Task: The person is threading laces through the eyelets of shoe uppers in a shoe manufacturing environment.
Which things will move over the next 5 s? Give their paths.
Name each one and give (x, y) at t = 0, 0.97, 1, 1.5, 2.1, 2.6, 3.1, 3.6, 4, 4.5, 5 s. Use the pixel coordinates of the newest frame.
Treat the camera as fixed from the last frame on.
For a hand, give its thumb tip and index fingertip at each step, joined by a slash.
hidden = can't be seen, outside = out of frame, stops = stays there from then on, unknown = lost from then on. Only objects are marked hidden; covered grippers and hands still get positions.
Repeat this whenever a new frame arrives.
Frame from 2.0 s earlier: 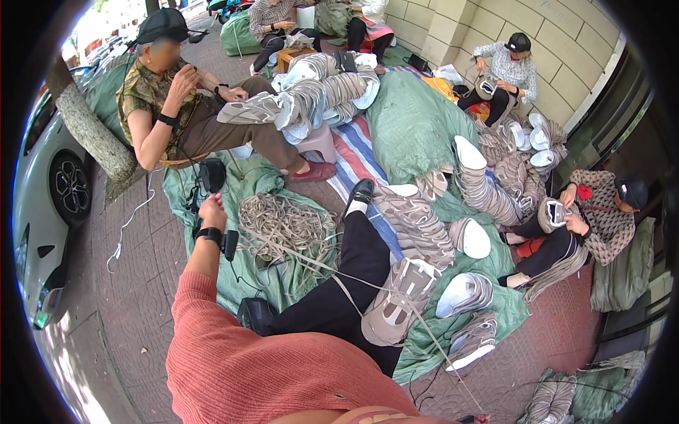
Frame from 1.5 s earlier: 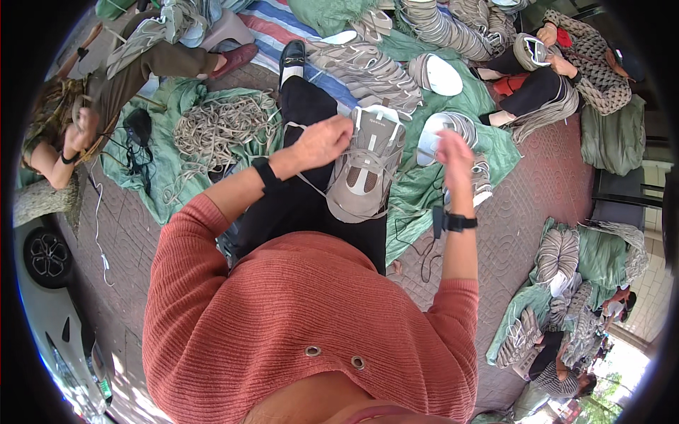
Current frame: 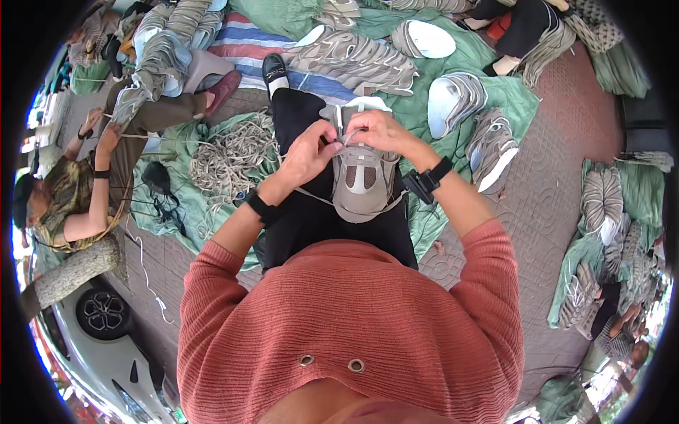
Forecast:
flat grey shoelace: (359, 154) (368, 150) (371, 150) (365, 150) (369, 154) (374, 152) (373, 154) (362, 151) (352, 139) (363, 146) (358, 148)
left hand: (340, 147)/(334, 144) (359, 144)/(361, 136) (359, 143)/(360, 136) (248, 104)/(258, 107) (371, 138)/(372, 134) (372, 151)/(375, 146) (373, 149)/(375, 146) (96, 70)/(92, 76) (134, 78)/(142, 71) (161, 155)/(161, 151) (357, 141)/(353, 125)
right hand: (354, 139)/(352, 137) (563, 144)/(558, 137) (531, 133)/(526, 129) (395, 143)/(395, 151) (387, 149)/(389, 162) (393, 149)/(398, 143) (388, 150)/(391, 121) (392, 136)/(394, 123) (356, 142)/(352, 131) (408, 129)/(401, 121) (346, 111)/(341, 114)

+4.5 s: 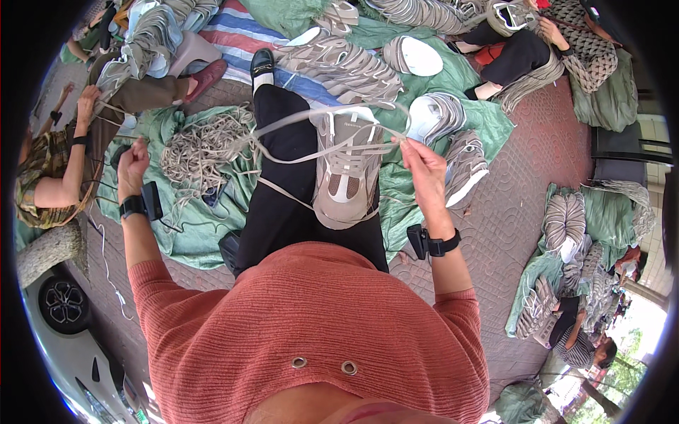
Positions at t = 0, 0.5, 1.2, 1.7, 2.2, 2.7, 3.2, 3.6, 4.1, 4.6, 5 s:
flat grey shoelace: (346, 156) (346, 158) (308, 145) (348, 156) (350, 157) (344, 158) (338, 159) stops
left hand: (136, 141)/(137, 137) (343, 151)/(342, 135) (245, 65)/(255, 66) (161, 163)/(161, 163) (153, 161)/(157, 157) (314, 141)/(314, 140) (322, 147)/(319, 142) (324, 147)/(316, 155) (321, 145)/(313, 155) (319, 142)/(310, 151) (323, 144)/(319, 144)
right hand: (396, 146)/(390, 137) (342, 122)/(336, 123) (317, 161)/(317, 159) (565, 185)/(564, 181) (514, 237)/(515, 235) (358, 129)/(351, 126) (340, 151)/(334, 146) (337, 149)/(332, 143) stops

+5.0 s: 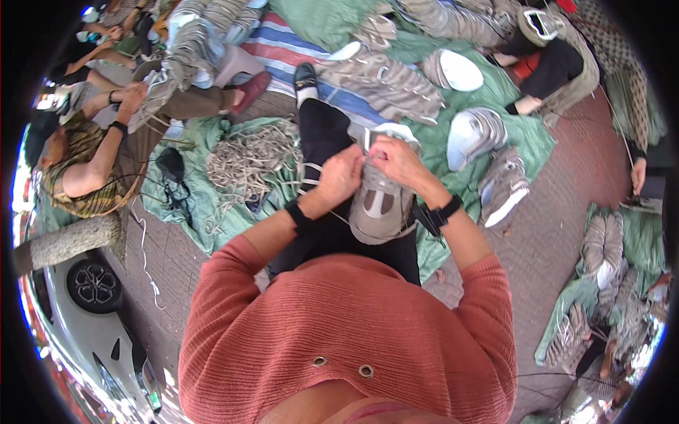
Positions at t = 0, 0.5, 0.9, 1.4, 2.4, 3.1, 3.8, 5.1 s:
flat grey shoelace: (373, 175) (382, 173) (391, 172) (389, 176) (389, 174) (393, 178) (381, 173) (391, 175)
left hand: (363, 158)/(359, 158) (352, 159)/(353, 155) (373, 165)/(378, 159) (390, 155)/(392, 154) (316, 104)/(319, 104) (395, 166)/(401, 157) (202, 32)/(196, 30) (208, 23)/(206, 25)
right hand: (374, 162)/(371, 156) (511, 129)/(506, 126) (589, 185)/(589, 182) (424, 161)/(417, 160) (414, 178)/(410, 187) (411, 175)/(411, 182) (415, 170)/(415, 164) (412, 181)/(417, 176)

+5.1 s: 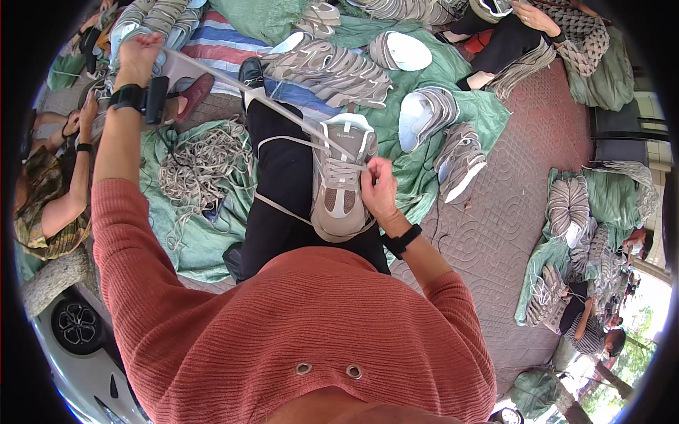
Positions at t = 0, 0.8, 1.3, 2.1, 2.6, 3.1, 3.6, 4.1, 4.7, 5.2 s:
left hand: (142, 33)/(140, 36) (302, 139)/(309, 158) (145, 163)/(141, 171) (329, 149)/(331, 146) (330, 157)/(331, 153) (340, 150)/(338, 145) (332, 147)/(339, 127) (323, 138)/(327, 132) (364, 147)/(361, 149) (376, 259)/(375, 254)
right hand: (365, 170)/(370, 164) (550, 150)/(532, 147) (517, 226)/(517, 225) (355, 130)/(356, 126) (356, 132)/(357, 129) (365, 145)/(365, 144) (382, 142)/(384, 149) (486, 178)/(484, 167) (446, 151)/(441, 147) (364, 155)/(364, 151)

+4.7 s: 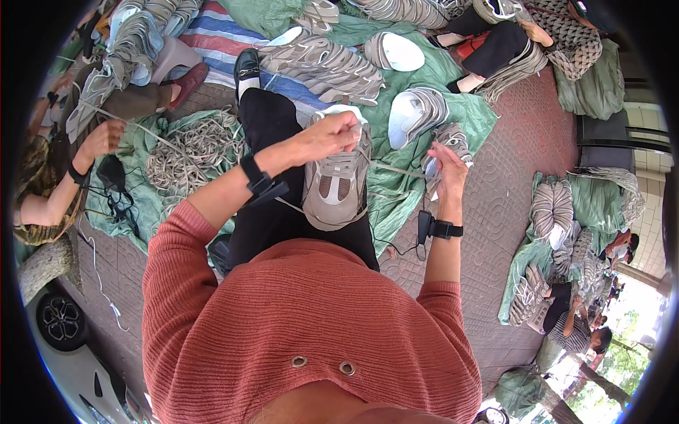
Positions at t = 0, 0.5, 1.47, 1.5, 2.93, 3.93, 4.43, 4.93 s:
left hand: (358, 139)/(355, 140) (369, 245)/(368, 240) (325, 143)/(328, 136) (325, 143)/(328, 138) (122, 179)/(123, 179) (312, 142)/(310, 140) (316, 146)/(315, 145) (316, 146)/(309, 146)
right hand: (436, 148)/(431, 144) (357, 147)/(358, 144) (347, 146)/(346, 142) (346, 146)/(345, 141) (470, 275)/(457, 265) (348, 124)/(342, 120) (340, 138)/(332, 135) (338, 146)/(331, 137)

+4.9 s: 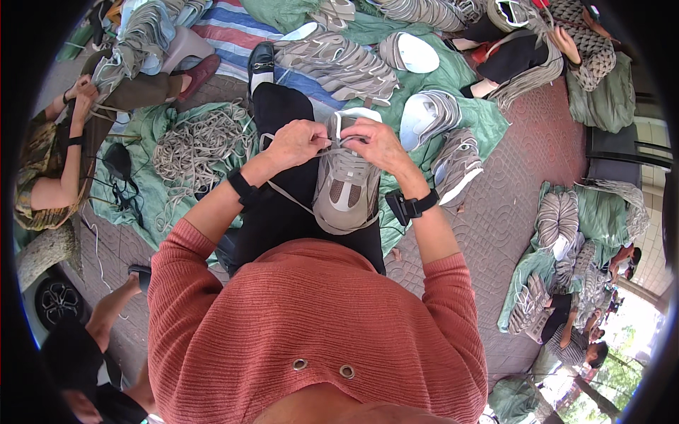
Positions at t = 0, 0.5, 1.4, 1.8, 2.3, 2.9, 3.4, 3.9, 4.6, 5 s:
flat grey shoelace: (348, 162) (353, 155) (352, 164) (352, 156) (351, 160) (351, 165) (345, 158) (350, 158) (346, 155) (333, 124)
left hand: (328, 143)/(321, 143) (323, 155)/(323, 146) (364, 139)/(361, 133) (320, 68)/(325, 71) (347, 126)/(352, 124) (364, 146)/(367, 143) (165, 9)/(163, 8) (200, 13)/(208, 11) (182, 4)/(183, 2) outside
right hand: (350, 144)/(344, 135) (401, 124)/(398, 124) (384, 149)/(381, 157) (379, 152)/(376, 161) (373, 146)/(374, 154) (372, 152)/(378, 129) (377, 145)/(376, 131) (369, 152)/(368, 148) (370, 158)/(376, 156) (335, 132)/(338, 123)

